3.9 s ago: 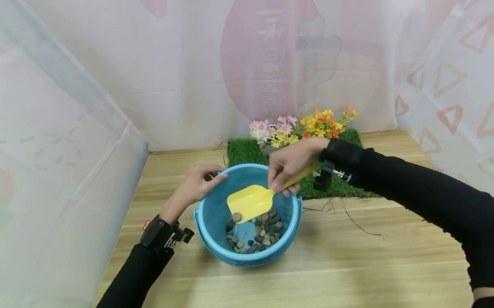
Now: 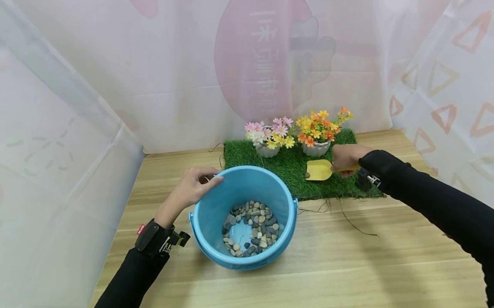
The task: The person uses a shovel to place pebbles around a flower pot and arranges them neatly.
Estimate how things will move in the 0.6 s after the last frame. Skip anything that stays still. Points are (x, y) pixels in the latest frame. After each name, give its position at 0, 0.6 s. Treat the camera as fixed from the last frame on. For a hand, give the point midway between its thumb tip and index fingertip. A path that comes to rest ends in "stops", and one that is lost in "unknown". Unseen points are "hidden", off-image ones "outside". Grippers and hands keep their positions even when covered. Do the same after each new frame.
yellow toy shovel: (325, 169) (331, 161)
right hand: (328, 172) (336, 163)

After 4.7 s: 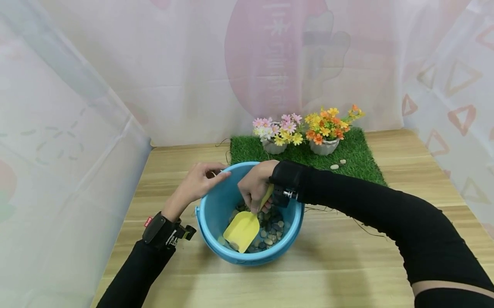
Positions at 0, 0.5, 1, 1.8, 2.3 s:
yellow toy shovel: (245, 226) (247, 228) (245, 224) (252, 214) (257, 197)
oblong tan pebble: (235, 247) (237, 248) (234, 246) (233, 237) (232, 214)
right hand: (250, 212) (251, 212) (252, 208) (261, 201) (268, 191)

